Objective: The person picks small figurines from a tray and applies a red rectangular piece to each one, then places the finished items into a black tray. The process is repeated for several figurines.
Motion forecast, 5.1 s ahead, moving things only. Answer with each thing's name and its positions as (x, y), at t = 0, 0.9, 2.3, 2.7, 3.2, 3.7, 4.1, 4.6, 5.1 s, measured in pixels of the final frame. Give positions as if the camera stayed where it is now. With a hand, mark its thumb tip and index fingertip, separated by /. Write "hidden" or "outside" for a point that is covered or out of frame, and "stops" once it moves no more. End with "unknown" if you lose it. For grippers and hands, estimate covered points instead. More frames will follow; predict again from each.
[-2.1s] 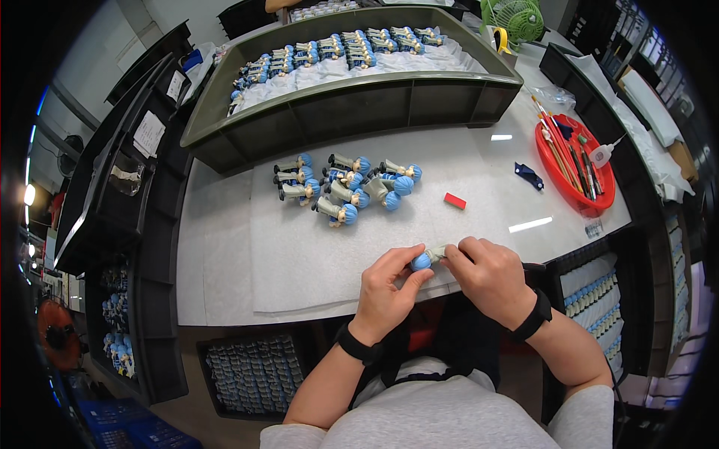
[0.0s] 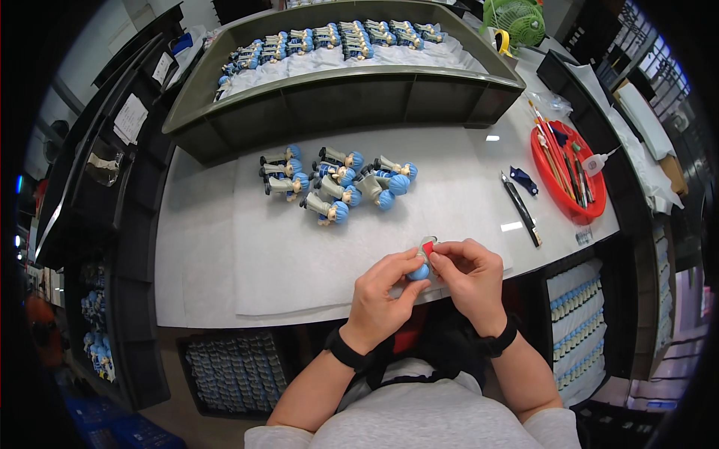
red rectangular block: (428, 248) (427, 245) (429, 252) (419, 240) (427, 248) (422, 244) (426, 248) (421, 243) (467, 276)
left hand: (424, 283)/(421, 262) (423, 278)/(420, 257) (424, 277)/(421, 257) (422, 277)/(420, 259) (423, 277)/(421, 262) (422, 277)/(421, 262) (421, 277)/(421, 259) (418, 276)/(418, 256) (409, 273)/(415, 249)
right hand: (434, 256)/(435, 251) (436, 248)/(434, 237) (436, 252)/(433, 246) (430, 243)/(427, 237) (434, 249)/(432, 244) (432, 249)/(431, 246) (433, 249)/(429, 244) (432, 247)/(428, 243) (471, 280)/(468, 274)

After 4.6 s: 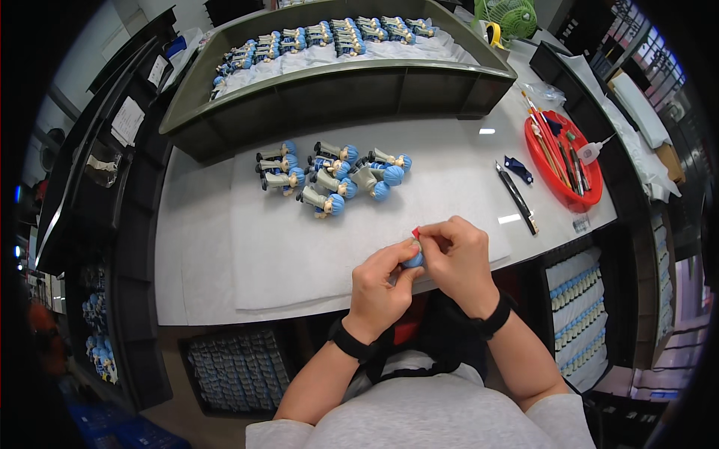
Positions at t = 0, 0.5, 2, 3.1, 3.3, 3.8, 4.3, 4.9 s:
blue-haired figurine: (415, 253) (419, 247) (423, 264) (421, 262) (427, 263) (424, 263) (423, 262) (417, 256)
red rectangular block: (416, 232) (463, 264) (435, 261) (413, 257) (421, 266) (417, 268) (443, 247) (470, 224)
left hand: (415, 266)/(414, 246) (405, 264)/(410, 239) (437, 283)/(420, 242) (427, 291)/(427, 239) (428, 291)/(427, 240) (427, 290)/(426, 243) (425, 290)/(428, 241) (427, 286)/(411, 229)
right hand: (427, 237)/(424, 233) (467, 269)/(464, 263) (442, 262)/(438, 252) (430, 267)/(424, 262) (433, 270)/(427, 265) (437, 272)/(429, 265) (431, 270)/(423, 265) (476, 226)/(475, 225)

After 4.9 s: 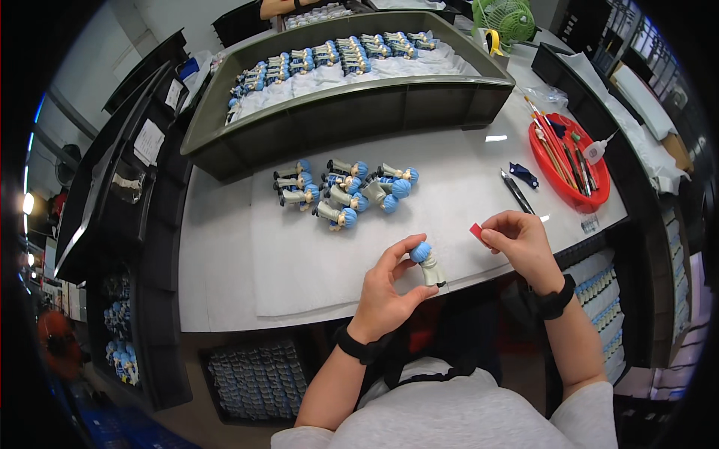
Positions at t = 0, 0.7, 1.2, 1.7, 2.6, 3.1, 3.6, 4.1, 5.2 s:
blue-haired figurine: (427, 264) (429, 268) (418, 268) (584, 292) (581, 401) hidden hidden hidden hidden
blue-haired figurine: (392, 185) (392, 185) (392, 185) (392, 185) (392, 185) (392, 185) (392, 185) (400, 179) (403, 255)
red rectangular block: (477, 231) (453, 230) stops
left hand: (437, 292)/(421, 239) (440, 294)/(422, 245) (429, 302)/(410, 247) (386, 255)/(389, 239) (385, 254)/(384, 243) (380, 266)/(377, 250) (415, 275)/(412, 259) (424, 274)/(423, 254) (379, 247)/(392, 235)
right hand: (484, 233)/(483, 232) (459, 238)/(458, 234) (431, 278)/(422, 263) (583, 305)/(587, 296) (583, 399)/(583, 403) (577, 400)/(579, 405) (543, 256)/(542, 236) (404, 188)/(407, 169) (429, 254)/(417, 247)

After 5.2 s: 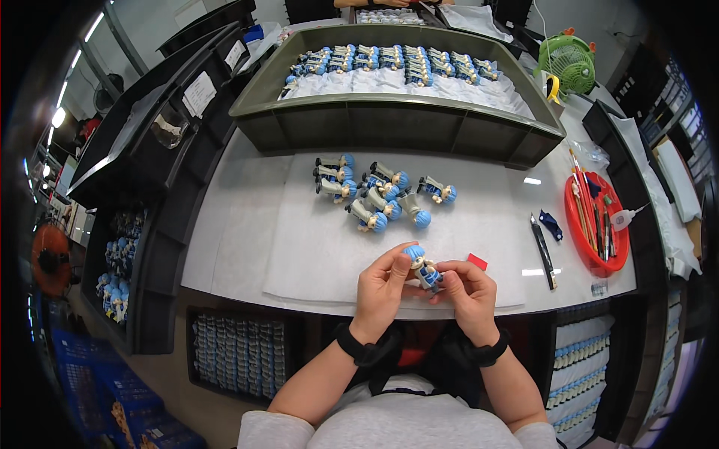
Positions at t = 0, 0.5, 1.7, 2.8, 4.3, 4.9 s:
blue-haired figurine: (424, 268) (423, 271) (421, 269) (605, 366) hidden hidden
blue-haired figurine: (438, 190) (438, 190) (438, 190) (438, 190) (438, 190) (441, 251)
left hand: (404, 255)/(418, 247) (411, 261)/(417, 245) (409, 263)/(416, 245) (378, 253)/(386, 236) (422, 278)/(429, 267) (422, 274)/(417, 242)
right hand: (448, 274)/(437, 265) (431, 290)/(443, 261) (426, 301)/(446, 256) (600, 375)/(605, 372) (442, 185)/(436, 165) (457, 251)/(451, 224)

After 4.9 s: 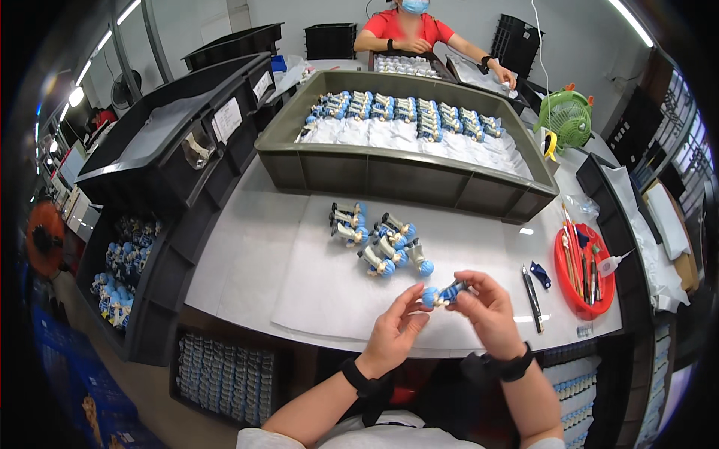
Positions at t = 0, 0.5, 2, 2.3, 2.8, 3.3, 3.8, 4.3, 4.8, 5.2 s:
blue-haired figurine: (445, 295) (426, 307) (435, 317) (437, 318) stops
red rectangular block: (476, 306) (476, 306) (476, 306) (478, 310) (469, 315) (456, 310) (446, 321) (446, 319) (444, 314) (448, 320)
left hand: (426, 315)/(423, 287) (407, 299)/(414, 282) (428, 328)/(432, 304) (435, 332)/(439, 307) (429, 329)/(437, 307) (429, 330)/(436, 308) (430, 331)/(431, 311) (431, 332)/(431, 317) stops
right hand: (459, 295)/(455, 272) (449, 316)/(436, 308) (480, 314)/(481, 292) (483, 311)/(479, 298) (476, 315)/(470, 304) (456, 318)/(459, 302) (450, 317)/(451, 307) (448, 317)/(448, 306) (449, 314)/(457, 298) (452, 315)/(462, 304)

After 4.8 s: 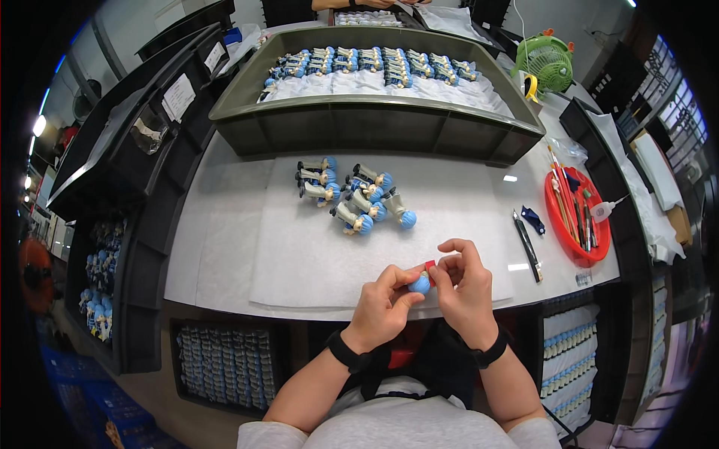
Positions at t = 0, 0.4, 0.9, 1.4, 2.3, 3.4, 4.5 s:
blue-haired figurine: (420, 282) (422, 280) (419, 280) (412, 285) (396, 279) (418, 284) (400, 276)
red rectangular block: (430, 269) (436, 276) (427, 268) (426, 271) (417, 262) (448, 261) (450, 254)
left hand: (418, 294)/(415, 281) (420, 293)/(415, 279) (417, 292)/(412, 279) (407, 294)/(403, 282) (394, 287)/(389, 277) (409, 297)/(405, 286) (374, 270)/(376, 256)
right hand: (436, 268)/(443, 250) (440, 269)/(449, 257) (433, 267)/(449, 258) (431, 269)/(441, 267) (417, 267)/(427, 262) (452, 258)/(462, 258) (435, 282)/(429, 271)

